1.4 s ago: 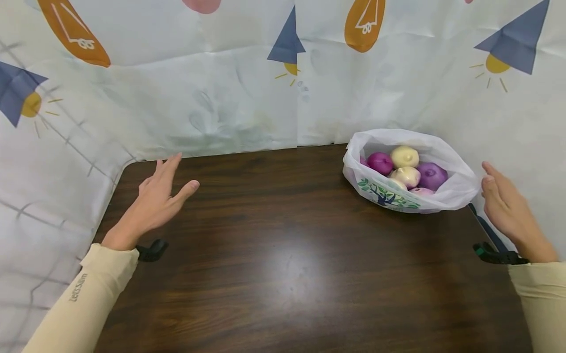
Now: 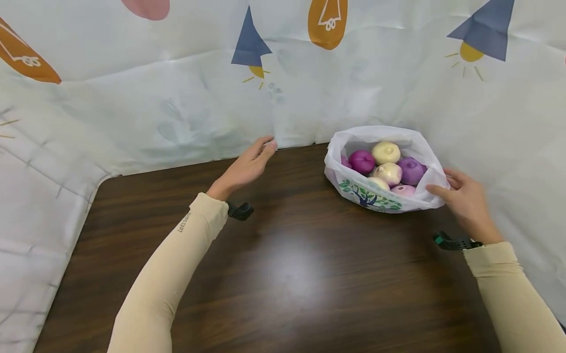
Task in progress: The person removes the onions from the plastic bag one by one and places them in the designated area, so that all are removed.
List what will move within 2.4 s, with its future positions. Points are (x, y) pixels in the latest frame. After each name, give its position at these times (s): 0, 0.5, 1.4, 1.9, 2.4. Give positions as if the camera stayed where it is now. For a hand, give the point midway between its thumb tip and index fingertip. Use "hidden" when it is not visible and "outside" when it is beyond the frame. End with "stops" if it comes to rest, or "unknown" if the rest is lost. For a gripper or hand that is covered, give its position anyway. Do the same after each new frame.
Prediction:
white plastic bag with tree print: (386, 171) (385, 170) (385, 170) (380, 173) (366, 178)
pale yellow onion: (378, 184) (378, 184) (375, 186) (372, 192) (361, 197)
light pinkish-purple onion: (403, 191) (403, 191) (402, 190) (400, 196) (389, 199)
cream onion with purple patch: (388, 175) (388, 175) (386, 173) (382, 176) (369, 181)
left hand: (267, 138) (306, 134) (332, 139) (324, 147) (304, 159)
right hand: (429, 177) (433, 179) (427, 171) (426, 172) (415, 174)

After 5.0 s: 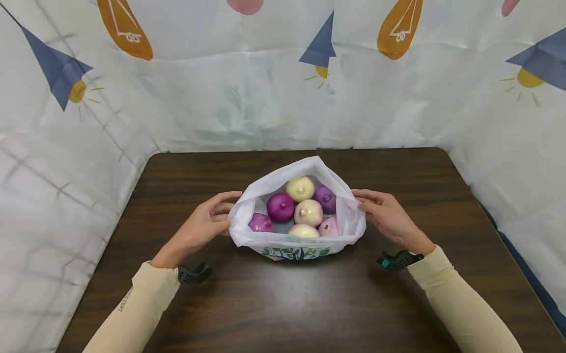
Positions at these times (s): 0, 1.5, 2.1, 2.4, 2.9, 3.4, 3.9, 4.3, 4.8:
white plastic bag with tree print: (297, 210) (284, 217) stops
pale yellow onion: (303, 233) (289, 244) (289, 244) (289, 244) (290, 247) (290, 251) (290, 252) (292, 245) (306, 223)
light pinkish-purple onion: (330, 228) (318, 239) stops
cream onion with purple patch: (309, 214) (296, 221) stops
right hand: (346, 199) (311, 205) (284, 232) (282, 238) (280, 248) (281, 254) (280, 255) (284, 250) (302, 226)

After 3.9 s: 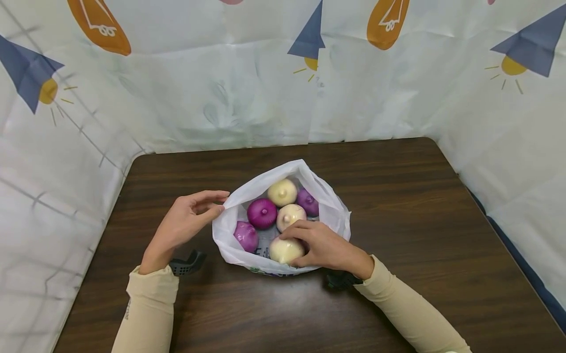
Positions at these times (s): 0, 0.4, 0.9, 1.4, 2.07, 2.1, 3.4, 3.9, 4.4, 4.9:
pale yellow onion: (287, 251) (289, 244) (303, 221) (338, 188) (363, 174) (363, 174) (358, 187) stops
right hand: (277, 254) (280, 249) (298, 224) (337, 188) (362, 173) (362, 173) (357, 184) (364, 181) (361, 172) (318, 193)

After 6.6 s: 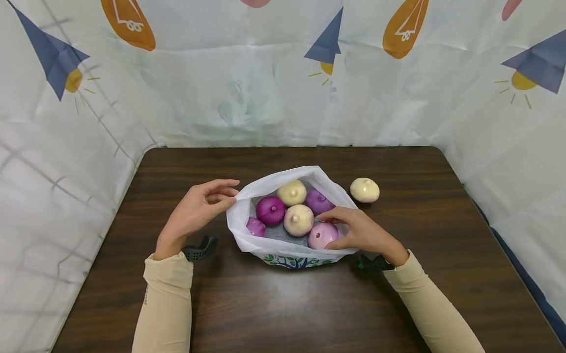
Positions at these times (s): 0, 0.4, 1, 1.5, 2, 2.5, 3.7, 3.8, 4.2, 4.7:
light pinkish-purple onion: (323, 236) (324, 238) (324, 237) (325, 229) (330, 215) (347, 200) (394, 179) (396, 180) (399, 184) (395, 189)
right hand: (314, 236) (314, 239) (315, 240) (318, 231) (327, 217) (346, 201) (397, 178) (398, 178) (401, 182) (395, 187)

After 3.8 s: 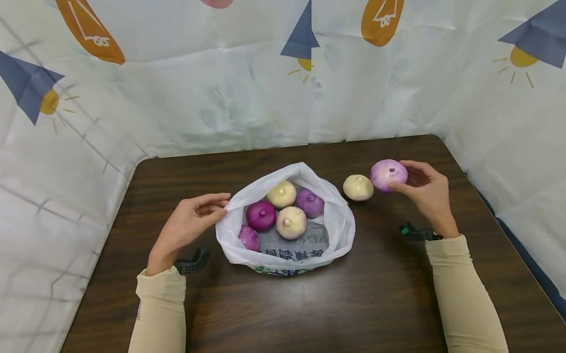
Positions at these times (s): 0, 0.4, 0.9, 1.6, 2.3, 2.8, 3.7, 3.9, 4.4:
right hand: (391, 173) (395, 176) (391, 181) (389, 182) (394, 177) (368, 173) (299, 191) (287, 201) (280, 215)

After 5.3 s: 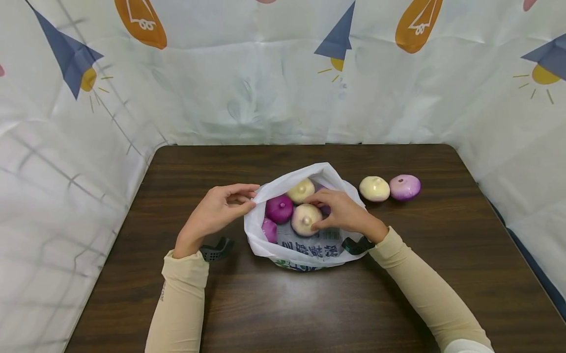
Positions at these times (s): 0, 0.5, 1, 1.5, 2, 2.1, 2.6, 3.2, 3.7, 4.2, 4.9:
cream onion with purple patch: (307, 220) (304, 222) (314, 212) (338, 199) (372, 186) (379, 183) (409, 176) (436, 177) (442, 181) (440, 188) (436, 195)
right hand: (300, 217) (297, 223) (309, 215) (336, 201) (374, 187) (380, 185) (414, 177) (441, 179) (445, 184) (444, 188) (440, 193)

